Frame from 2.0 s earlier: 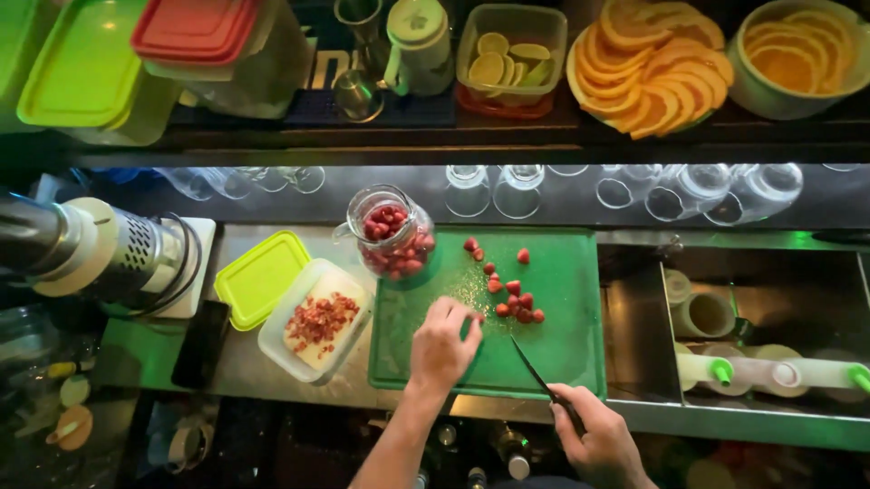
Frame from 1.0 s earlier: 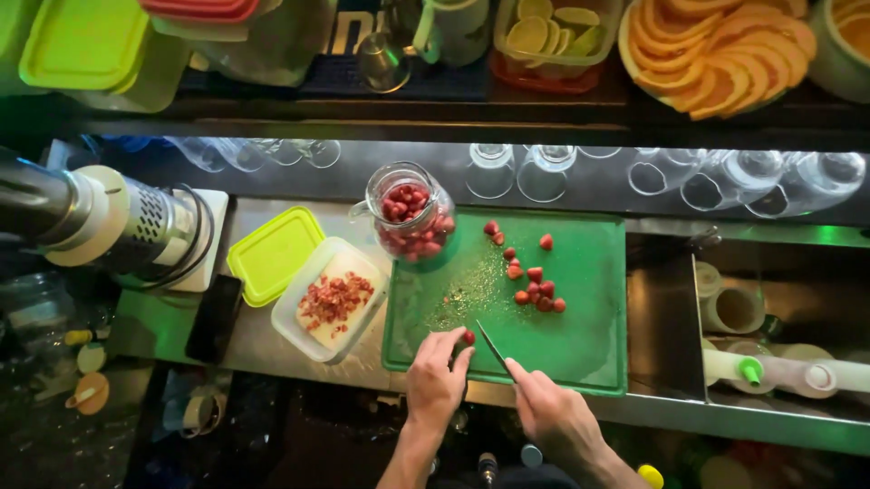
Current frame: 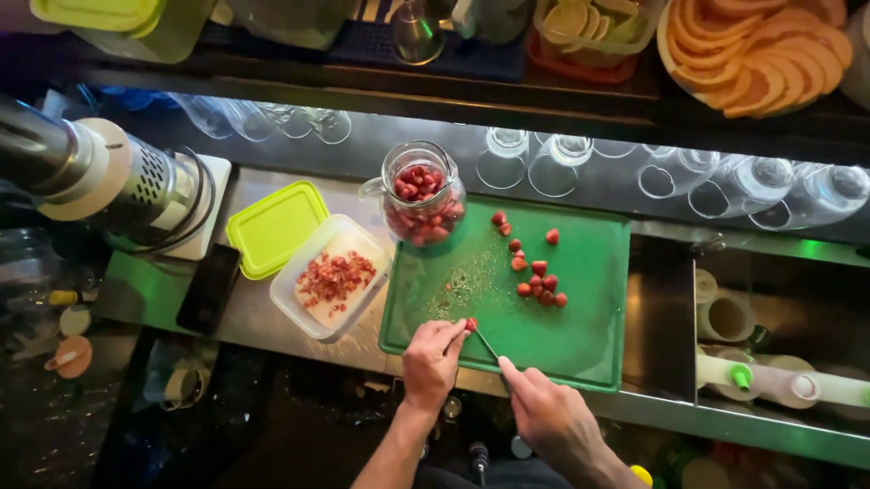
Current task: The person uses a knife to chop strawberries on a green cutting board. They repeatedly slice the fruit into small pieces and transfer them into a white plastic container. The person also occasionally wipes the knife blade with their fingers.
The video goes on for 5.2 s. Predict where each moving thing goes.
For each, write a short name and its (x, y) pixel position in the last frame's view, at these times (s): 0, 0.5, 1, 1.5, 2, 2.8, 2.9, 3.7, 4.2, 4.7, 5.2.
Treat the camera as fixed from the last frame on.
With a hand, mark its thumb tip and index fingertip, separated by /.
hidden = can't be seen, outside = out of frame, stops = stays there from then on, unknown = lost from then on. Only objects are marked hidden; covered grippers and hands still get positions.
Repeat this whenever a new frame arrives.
small black-handled knife: (495, 357) (481, 351) (485, 371) (517, 354) (497, 351) (499, 351) (495, 354) (517, 352) (508, 362) (507, 351) (499, 349)
left hand: (466, 332)/(464, 320) (461, 333)/(462, 322) (449, 334)/(450, 311) (468, 340)/(463, 321) (465, 342)/(464, 336) (465, 341)/(458, 338) (464, 342)/(459, 338) (469, 338)/(457, 332) (478, 338)/(465, 315) (475, 333)/(473, 318) (474, 333)/(474, 319)
right hand: (513, 392)/(501, 359) (492, 378)/(484, 347) (509, 397)/(492, 376) (546, 380)/(526, 354) (527, 378)/(498, 345) (538, 384)/(504, 348) (528, 383)/(497, 349) (546, 385)/(525, 351) (524, 397)/(513, 361) (522, 384)/(512, 348) (513, 382)/(503, 347)

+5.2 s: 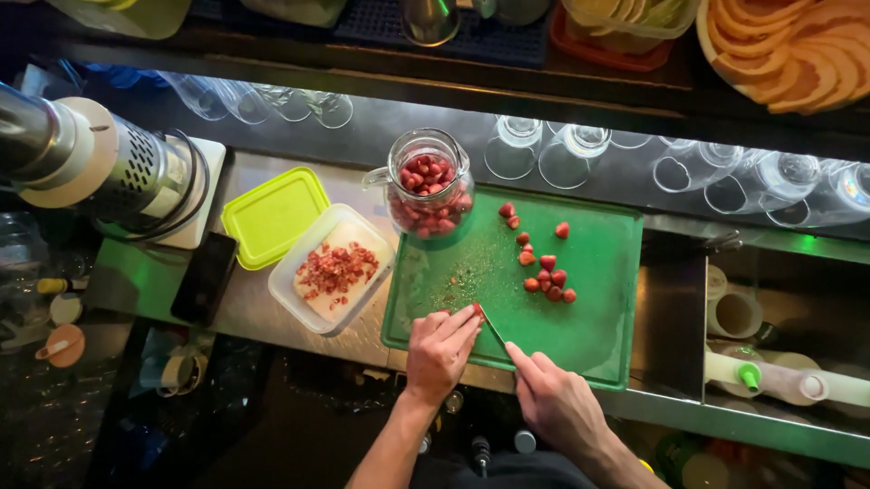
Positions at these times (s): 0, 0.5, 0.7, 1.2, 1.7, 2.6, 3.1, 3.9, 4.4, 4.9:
small black-handled knife: (504, 345) (511, 337) (504, 346) (495, 345) (492, 341) (491, 338) (509, 319) (508, 340) (503, 340) (489, 328)
left hand: (479, 329)/(479, 314) (480, 329)/(479, 316) (479, 328)/(479, 317) (479, 329)/(478, 317) (478, 328)/(478, 318) (478, 328)/(478, 319) (493, 324)/(491, 316) (464, 321)/(480, 289) (452, 321)/(473, 278) (455, 324)/(477, 277)
right hand: (518, 379)/(509, 343) (530, 366)/(515, 333) (522, 381)/(510, 346) (509, 380)/(500, 345) (503, 378)/(498, 342) (505, 375)/(498, 340) (523, 360)/(518, 325) (518, 373)/(514, 343) (540, 379)/(513, 343) (525, 357)/(494, 329)

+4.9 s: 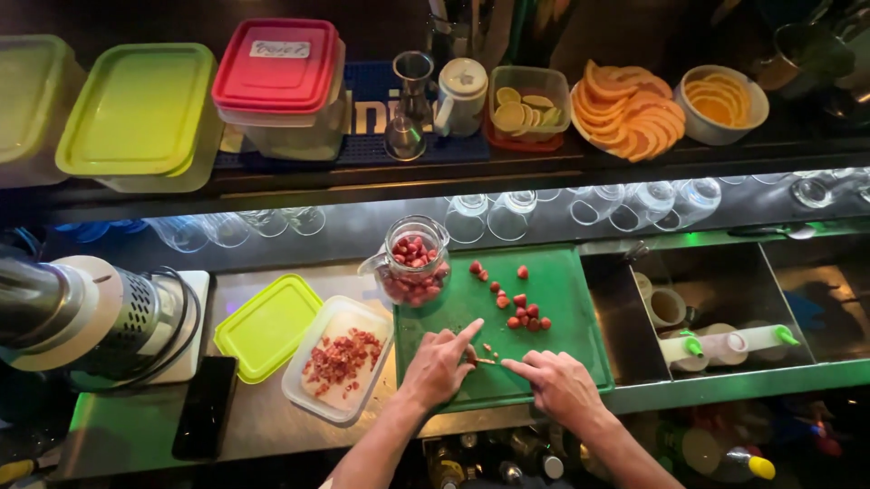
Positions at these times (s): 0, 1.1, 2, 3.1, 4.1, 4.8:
small black-handled knife: (499, 363) (521, 373) (498, 376) (497, 376) (491, 372) (484, 357)
left hand: (471, 366)/(481, 318) (474, 363)/(475, 326) (475, 357)/(469, 328) (485, 361)/(482, 352) (471, 358)/(461, 325) (473, 356)/(463, 326)
right hand: (536, 377)/(503, 361) (561, 396)/(529, 372) (511, 403)/(503, 377) (507, 401)/(497, 375) (504, 401)/(494, 374) (496, 380)/(487, 355)

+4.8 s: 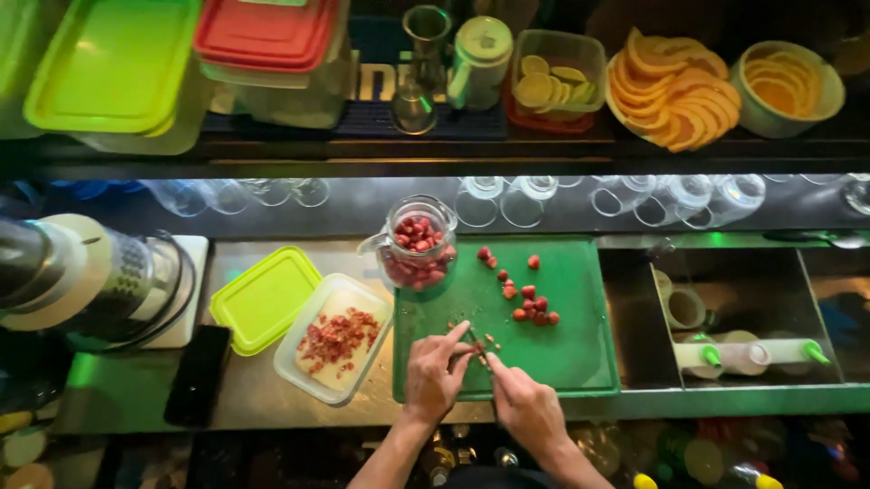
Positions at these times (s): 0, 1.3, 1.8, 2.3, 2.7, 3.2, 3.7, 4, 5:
small black-handled knife: (485, 355) (511, 363) (492, 369) (494, 371) (498, 374) (485, 372) (510, 377) (491, 377) (484, 357)
left hand: (473, 354)/(465, 322) (457, 362)/(456, 328) (461, 362)/(456, 329) (458, 364)/(449, 327) (458, 363)/(445, 326) (457, 364)/(448, 328) (471, 355)/(467, 319) (469, 356)/(460, 321) (468, 356)/(456, 321)
right hand: (495, 380)/(489, 353) (532, 385)/(520, 362) (519, 390)/(502, 369) (523, 397)/(505, 372) (524, 396)/(507, 374) (512, 397)/(490, 370) (524, 416)/(519, 380) (506, 414)/(497, 380) (499, 394)/(490, 362)

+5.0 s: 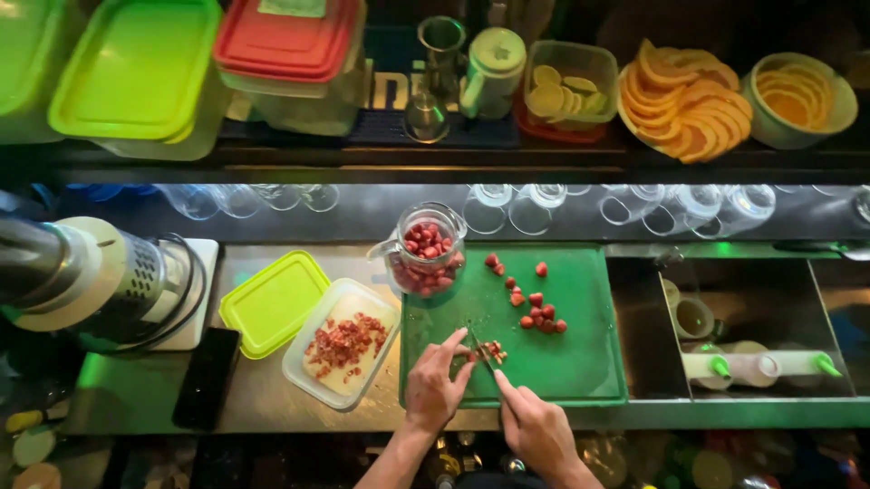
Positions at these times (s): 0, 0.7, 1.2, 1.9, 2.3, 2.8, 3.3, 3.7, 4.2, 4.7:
small black-handled knife: (489, 365) (487, 365) (486, 386) (490, 384) (477, 365) (492, 395) (513, 367) (514, 356) (385, 348) (486, 387)
chopped strawberry pieces: (492, 352) (492, 352) (492, 352) (492, 352) (492, 352) (492, 352) (493, 348) (491, 337) (358, 335) (353, 338)
left hand: (474, 364)/(462, 329) (470, 362)/(460, 330) (443, 350)/(438, 328) (469, 361)/(458, 327) (466, 360)/(456, 328) (448, 354)/(448, 334) (449, 373)/(455, 357) (451, 351)/(462, 332) (391, 419)/(397, 402) (385, 429)/(391, 416)
right hand: (505, 403)/(496, 370) (504, 397)/(494, 366) (504, 414)/(496, 388) (508, 422)/(498, 387) (493, 400)/(484, 368) (518, 420)/(502, 397) (532, 394)/(525, 366) (534, 378)/(525, 353) (394, 359)/(393, 348) (505, 400)/(502, 397)

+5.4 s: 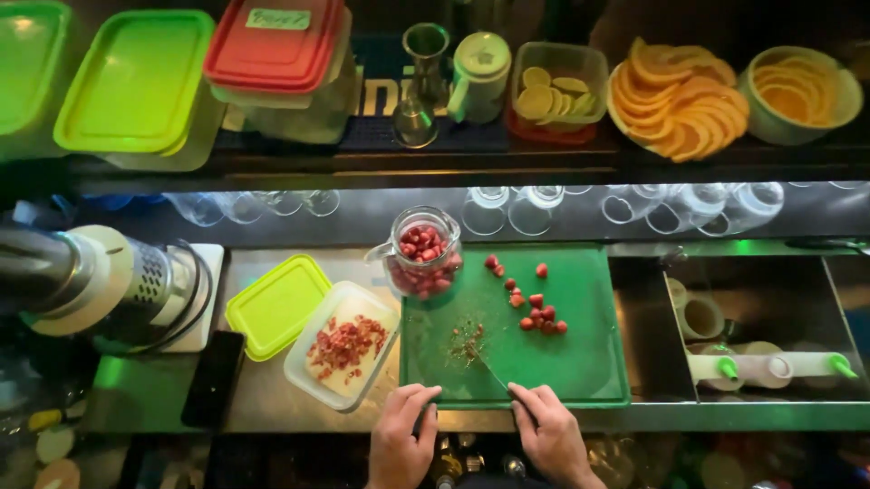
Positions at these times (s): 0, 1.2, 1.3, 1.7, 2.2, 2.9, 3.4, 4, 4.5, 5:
small black-handled knife: (502, 383) (522, 355) (535, 368) (494, 345) (430, 331) (514, 347) (513, 339) (532, 362) (496, 398) (495, 398)
small clump of strawberry bits: (470, 348) (471, 362) (472, 361) (457, 346) (382, 333) hidden hidden hidden hidden hidden
left hand: (431, 406)/(438, 388) (417, 421)/(423, 405) (420, 420)/(427, 406) (422, 417)/(429, 405) (395, 433)/(401, 416) (428, 413)/(434, 401) (417, 412)/(423, 395) (429, 387)/(429, 370) (466, 367)/(464, 360) (424, 385)/(425, 376)
right hand: (514, 406)/(510, 386) (549, 359)/(536, 346) (563, 372)/(549, 360) (517, 352)/(505, 341) (454, 339)/(439, 327) (531, 361)/(525, 347) (530, 339)/(518, 334) (548, 374)/(542, 359) (509, 420)/(505, 402) (512, 412)/(507, 400)

